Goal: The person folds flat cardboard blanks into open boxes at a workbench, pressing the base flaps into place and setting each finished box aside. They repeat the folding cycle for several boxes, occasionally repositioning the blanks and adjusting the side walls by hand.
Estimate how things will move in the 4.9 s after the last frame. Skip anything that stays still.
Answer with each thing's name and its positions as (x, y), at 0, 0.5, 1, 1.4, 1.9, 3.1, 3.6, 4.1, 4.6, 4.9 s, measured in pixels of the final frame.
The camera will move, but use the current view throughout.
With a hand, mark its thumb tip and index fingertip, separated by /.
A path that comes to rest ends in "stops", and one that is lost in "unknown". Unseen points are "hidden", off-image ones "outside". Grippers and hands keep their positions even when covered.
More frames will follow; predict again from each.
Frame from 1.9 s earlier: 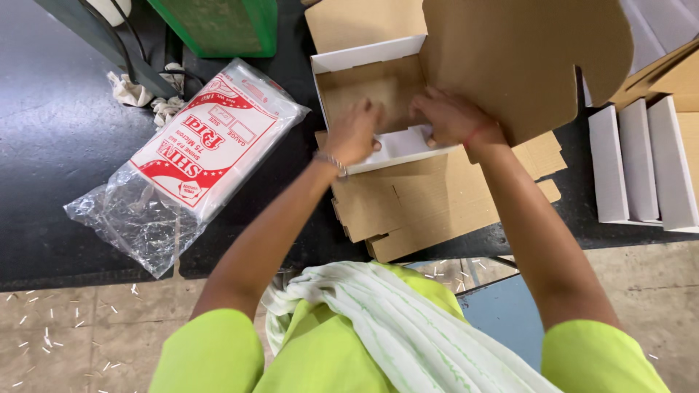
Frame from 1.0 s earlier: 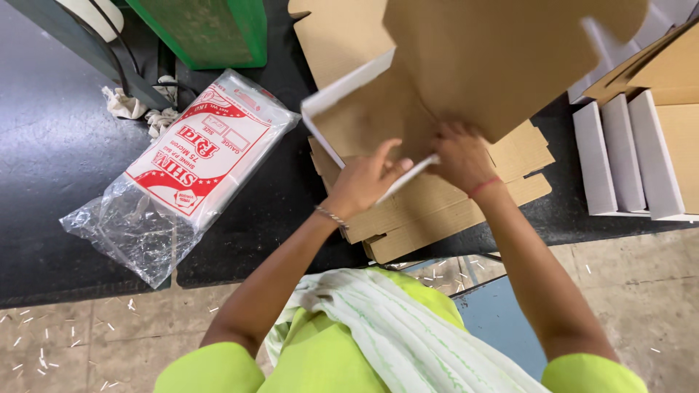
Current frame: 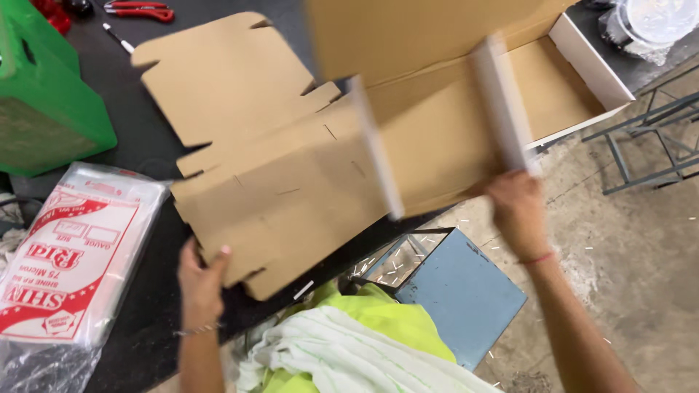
brown and white cardboard box: (431, 109) (489, 90) stops
brown and white cardboard box: (278, 180) (308, 190) (328, 188) (331, 189) (307, 183) (300, 168) (303, 175) (290, 173) (290, 178) (291, 181)
left hand: (228, 249)/(202, 233) (216, 253)/(193, 248) (247, 257)/(220, 252) (247, 254)/(219, 250) (228, 250)/(202, 246) (327, 219)/(296, 194) (221, 157)/(230, 165) (242, 165)/(228, 142) (255, 152)/(249, 148) (203, 125)/(215, 130)
right hand: (502, 200)/(481, 191) (562, 156)/(561, 136) (382, 203)/(387, 169) (300, 254)/(280, 214) (398, 182)/(411, 153) (317, 219)/(317, 185) (348, 120)/(340, 132) (322, 148)/(333, 116) (295, 138)/(295, 132) (313, 94)/(311, 124)

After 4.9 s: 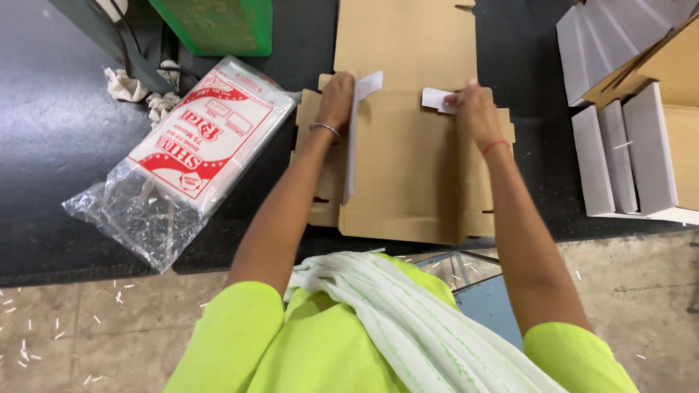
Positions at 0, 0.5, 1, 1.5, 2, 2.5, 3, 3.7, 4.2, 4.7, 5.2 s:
brown and white cardboard box: (404, 147) (408, 139) (409, 133) (405, 142) (402, 129) (400, 126) (397, 134) (396, 134) (401, 133) (403, 138) (418, 120)
left hand: (355, 61)/(359, 71) (293, 118)/(305, 134) (368, 227)/(369, 199) (336, 197)/(341, 195) (342, 49)/(361, 80) (349, 42)/(369, 60) (339, 44)/(362, 69) (348, 113)/(339, 91) (363, 122)/(338, 86) (356, 126)/(339, 91) (370, 120)/(334, 101)
right hand: (471, 69)/(450, 100) (532, 146)/(510, 157) (440, 233)/(441, 224) (420, 210)/(407, 201) (422, 210)/(406, 199) (415, 208)/(397, 196) (410, 216)/(395, 206) (412, 204)/(394, 190) (389, 204)/(387, 194) (400, 216)/(389, 211) (389, 183)/(391, 161)

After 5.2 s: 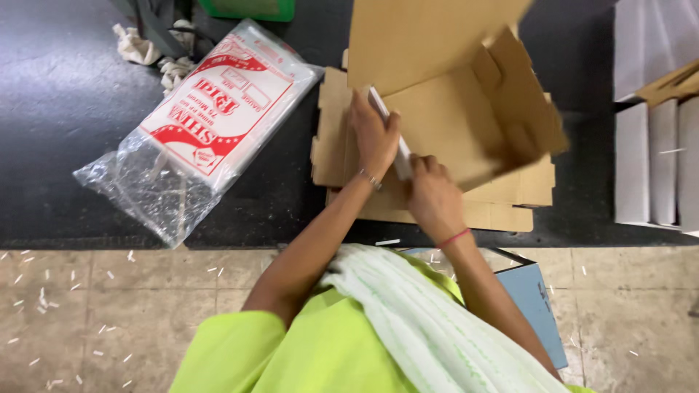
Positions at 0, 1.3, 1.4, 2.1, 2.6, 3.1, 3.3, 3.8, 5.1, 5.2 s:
brown and white cardboard box: (448, 115) (418, 107) (418, 109) (424, 97) (420, 94) (420, 90) (425, 103) (422, 114) outside outside
left hand: (395, 111)/(357, 87) (355, 81)/(371, 52) (373, 118)/(358, 65) (436, 181)/(401, 166) (415, 173)/(402, 171) (421, 145)/(409, 124) (445, 175)/(426, 168) (446, 178)/(425, 179) (473, 202)/(469, 188) (478, 206)/(476, 193)
right hand: (409, 182)/(413, 158) (531, 138)/(515, 102) (542, 124)/(518, 92) (494, 163)/(485, 137) (486, 145)/(472, 143) (457, 140)/(446, 124) (463, 173)/(455, 148) (439, 185)/(454, 164) outside outside

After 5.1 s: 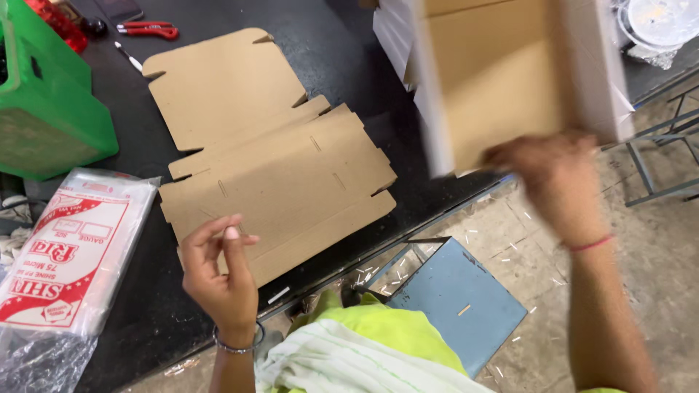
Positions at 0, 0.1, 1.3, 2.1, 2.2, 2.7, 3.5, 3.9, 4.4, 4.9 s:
brown and white cardboard box: (502, 71) (546, 63) hidden hidden (495, 75) stops
brown and white cardboard box: (273, 186) (273, 186) (282, 185) (281, 188) (273, 194) (274, 190) (271, 171) (281, 176) (272, 179) (268, 178)
left hand: (233, 230)/(223, 221) (245, 230)/(238, 221) (238, 268)/(201, 263) (218, 273)/(194, 266) (209, 275)/(186, 266) (189, 262)/(171, 260) (307, 228)/(272, 200) (221, 157)/(227, 168) (230, 162)/(216, 143) (244, 150)/(236, 149)
right hand: (515, 158)/(489, 161) (543, 126)/(534, 122) (297, 190)/(308, 150) (311, 293)/(293, 278) (370, 194)/(381, 167) (393, 171)/(395, 145) (295, 220)/(299, 187) (326, 122)/(320, 133) (308, 148)/(317, 125) (282, 143)/(286, 134)

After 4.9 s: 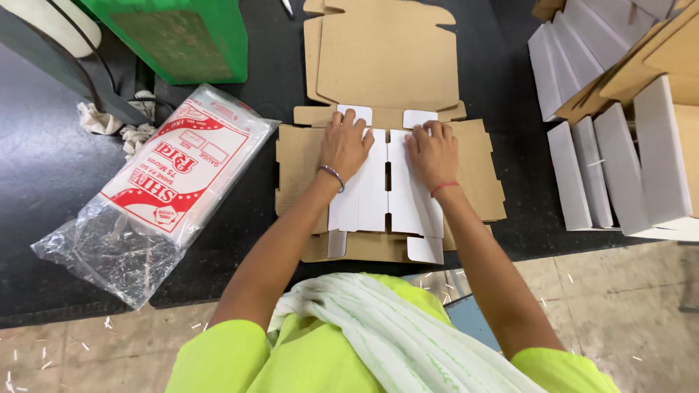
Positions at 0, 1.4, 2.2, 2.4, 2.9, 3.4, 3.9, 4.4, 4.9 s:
brown and white cardboard box: (389, 169) (392, 167) (388, 160) (380, 160) (376, 164) (384, 160) (384, 162) (415, 139) (414, 143)
left hand: (372, 130)/(363, 126) (363, 258)/(362, 230) (311, 78)/(328, 79) (313, 75)/(343, 90) (317, 106)/(327, 118) (344, 151)/(323, 122) (334, 151)/(318, 128) (401, 218)/(397, 195) (405, 196)/(391, 184)
right hand: (408, 136)/(414, 127) (414, 271)/(416, 253) (408, 232)/(396, 226) (402, 235)/(393, 227) (396, 235)/(385, 225) (375, 239)/(360, 226) (346, 234)/(360, 212) (419, 203)/(422, 192) (411, 199)/(419, 193)

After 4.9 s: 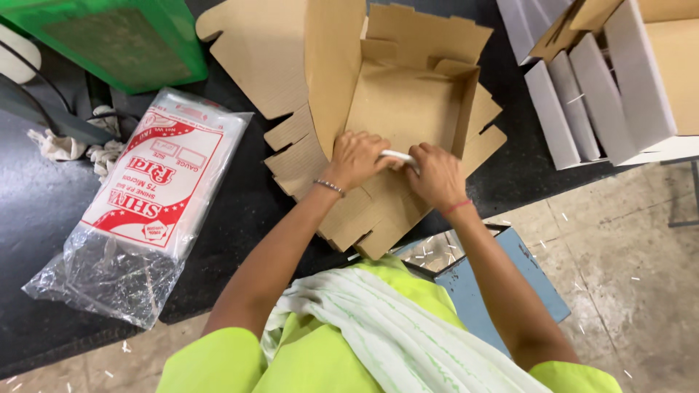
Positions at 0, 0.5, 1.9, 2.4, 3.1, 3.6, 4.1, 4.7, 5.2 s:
brown and white cardboard box: (399, 109) (371, 126) (401, 90) (397, 97) (388, 106) (388, 125) (300, 110) (231, 156) (610, 64)
stack of flat cardboard blanks: (366, 202) (366, 202) (366, 202) (366, 202) (366, 202) (366, 202) (403, 142) (412, 137) (420, 160)
left hand: (398, 164)/(382, 156) (337, 159)/(333, 129) (384, 164)/(371, 155) (386, 137)/(378, 123) (411, 162)/(392, 158) (388, 196)/(391, 190) (322, 209)/(331, 194) (268, 265)/(287, 234) (547, 208)/(597, 188)
right hand: (405, 165)/(412, 159) (468, 150)/(444, 122) (437, 153)/(432, 148) (428, 142)/(411, 134) (409, 162)/(417, 146) (459, 156)/(463, 136) (448, 169)/(452, 163) (418, 192)/(418, 170) (549, 218)/(613, 196)

